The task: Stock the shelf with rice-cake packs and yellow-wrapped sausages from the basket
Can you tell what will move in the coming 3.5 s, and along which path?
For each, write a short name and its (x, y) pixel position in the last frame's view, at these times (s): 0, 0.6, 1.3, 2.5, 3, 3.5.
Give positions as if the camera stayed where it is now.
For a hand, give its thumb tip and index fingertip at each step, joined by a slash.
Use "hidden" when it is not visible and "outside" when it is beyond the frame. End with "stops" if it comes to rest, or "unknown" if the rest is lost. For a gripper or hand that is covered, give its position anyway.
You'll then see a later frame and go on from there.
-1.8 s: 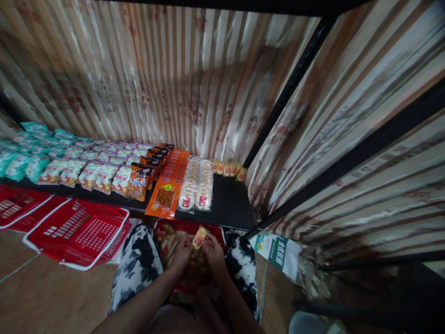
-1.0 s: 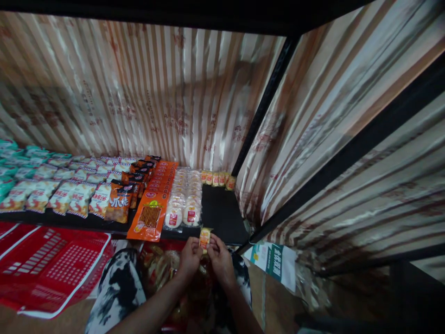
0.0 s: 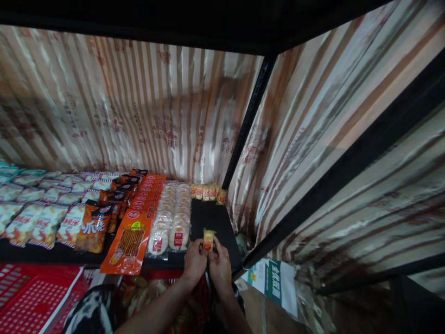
small yellow-wrapped sausage pack: (208, 240) (211, 224) (213, 204) (213, 196) stops
left hand: (203, 248)/(206, 244) (208, 234)/(211, 227) (213, 212)/(215, 208) unknown
right hand: (212, 250)/(212, 237) (213, 234)/(214, 223) (214, 214)/(216, 207) (214, 209)/(215, 201) stops

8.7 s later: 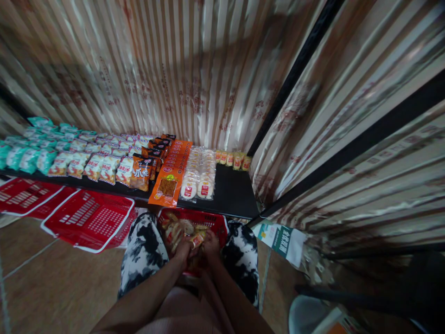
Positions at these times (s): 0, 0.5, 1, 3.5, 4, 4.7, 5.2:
small yellow-wrapped sausage pack: (197, 239) (201, 235) (206, 231) (230, 182) (230, 174) (232, 164) (232, 162)

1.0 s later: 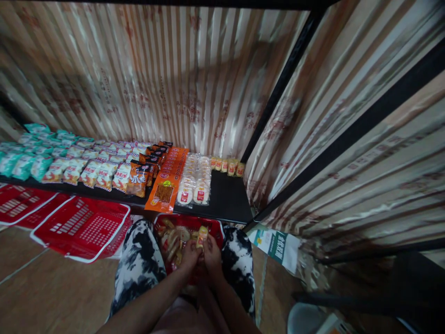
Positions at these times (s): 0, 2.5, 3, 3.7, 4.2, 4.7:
small yellow-wrapped sausage pack: (202, 237) (225, 187) (225, 180) (226, 170) stops
right hand: (205, 239)/(204, 234) (227, 194)/(228, 188) (227, 187)/(228, 181) (228, 181)/(227, 176) (228, 180)/(227, 173) (231, 181)/(231, 173)

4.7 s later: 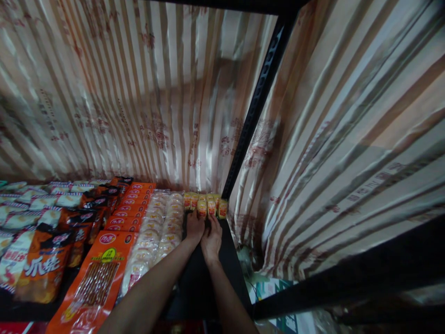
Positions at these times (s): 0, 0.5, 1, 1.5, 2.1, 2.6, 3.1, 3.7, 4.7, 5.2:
left hand: (199, 217)/(198, 211) (201, 217)/(201, 210) (202, 218)/(200, 209) (202, 216)/(202, 209) (201, 217)/(200, 210) (207, 211)/(204, 201) (212, 212)/(210, 201) (212, 209)/(214, 205) (204, 214)/(199, 207) (203, 211)/(202, 203)
right hand: (210, 230)/(208, 216) (210, 231)/(211, 215) (208, 229)/(211, 214) (207, 229)/(210, 215) (213, 226)/(214, 214) (218, 226)/(223, 215) unknown

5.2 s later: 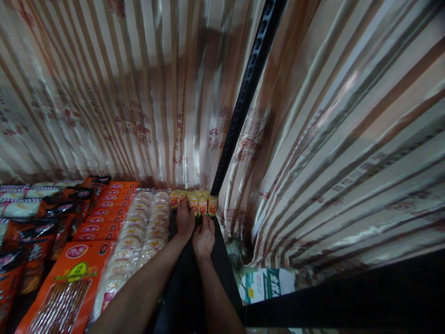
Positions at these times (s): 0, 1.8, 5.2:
left hand: (191, 209)/(190, 201) (192, 222)/(196, 221) outside

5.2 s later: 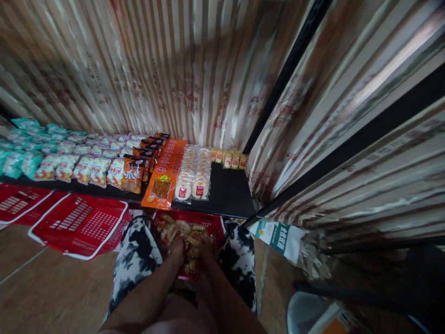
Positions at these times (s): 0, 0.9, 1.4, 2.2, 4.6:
small yellow-wrapped sausage pack: hidden (191, 239) (191, 238) (190, 241) (217, 204)

